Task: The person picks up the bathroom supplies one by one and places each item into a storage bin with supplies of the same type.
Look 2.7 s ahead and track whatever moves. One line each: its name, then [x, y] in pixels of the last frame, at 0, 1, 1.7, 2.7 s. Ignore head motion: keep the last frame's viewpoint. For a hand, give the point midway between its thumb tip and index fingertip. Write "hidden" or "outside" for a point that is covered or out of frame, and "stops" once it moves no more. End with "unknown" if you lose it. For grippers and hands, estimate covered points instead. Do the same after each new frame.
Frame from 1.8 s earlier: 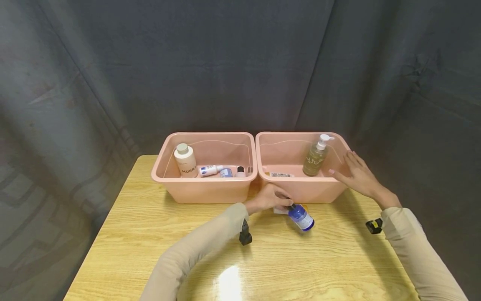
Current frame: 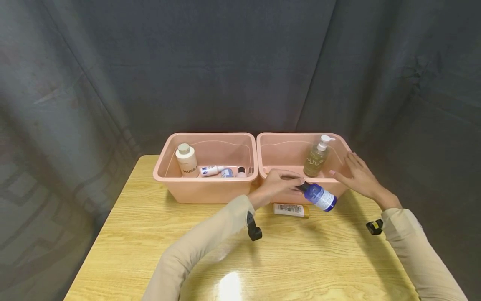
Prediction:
blue bottle with black cap: [319, 196] [311, 170] [303, 156] [292, 147]
left hand: [308, 181] [297, 158] [288, 148] [282, 139]

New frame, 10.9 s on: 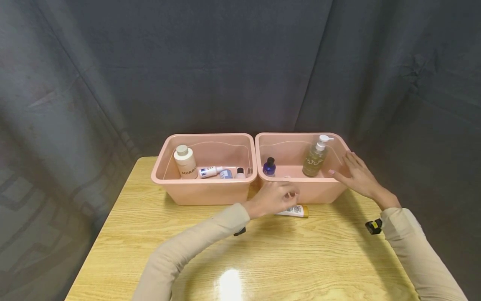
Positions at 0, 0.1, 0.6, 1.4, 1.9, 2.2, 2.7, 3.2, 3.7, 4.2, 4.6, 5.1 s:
left hand: [302, 197] [302, 199] [298, 205] [291, 211] [286, 213] [286, 213] [290, 215] [288, 216] [289, 215] [294, 210] [298, 208] [300, 209]

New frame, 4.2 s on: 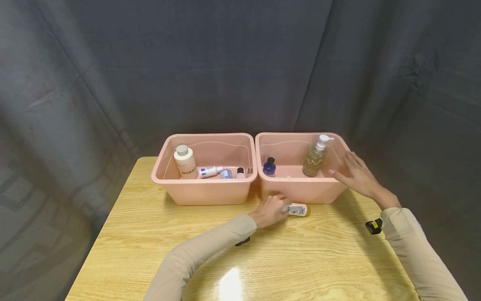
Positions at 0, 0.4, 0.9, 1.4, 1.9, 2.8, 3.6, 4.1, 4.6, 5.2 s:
white tube with yellow cap: [295, 209] [298, 208] [297, 208] [300, 205] [303, 205] [313, 198] [310, 176] [307, 167] [301, 157] [299, 151]
left hand: [294, 210] [298, 208] [300, 208] [301, 206] [303, 205] [306, 195] [303, 173] [300, 164] [295, 154] [293, 146]

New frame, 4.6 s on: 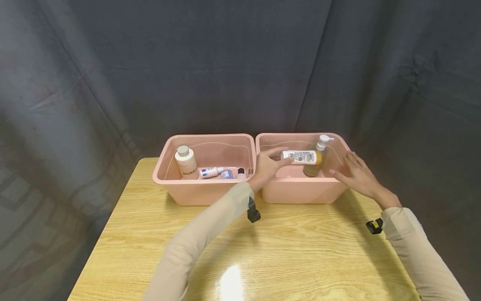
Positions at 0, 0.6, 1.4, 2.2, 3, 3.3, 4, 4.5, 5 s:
white tube with yellow cap: [301, 157] [299, 151] [295, 150] [290, 156] [283, 164] [289, 172] stops
left hand: [295, 154] [293, 147] [290, 145] [289, 148] stops

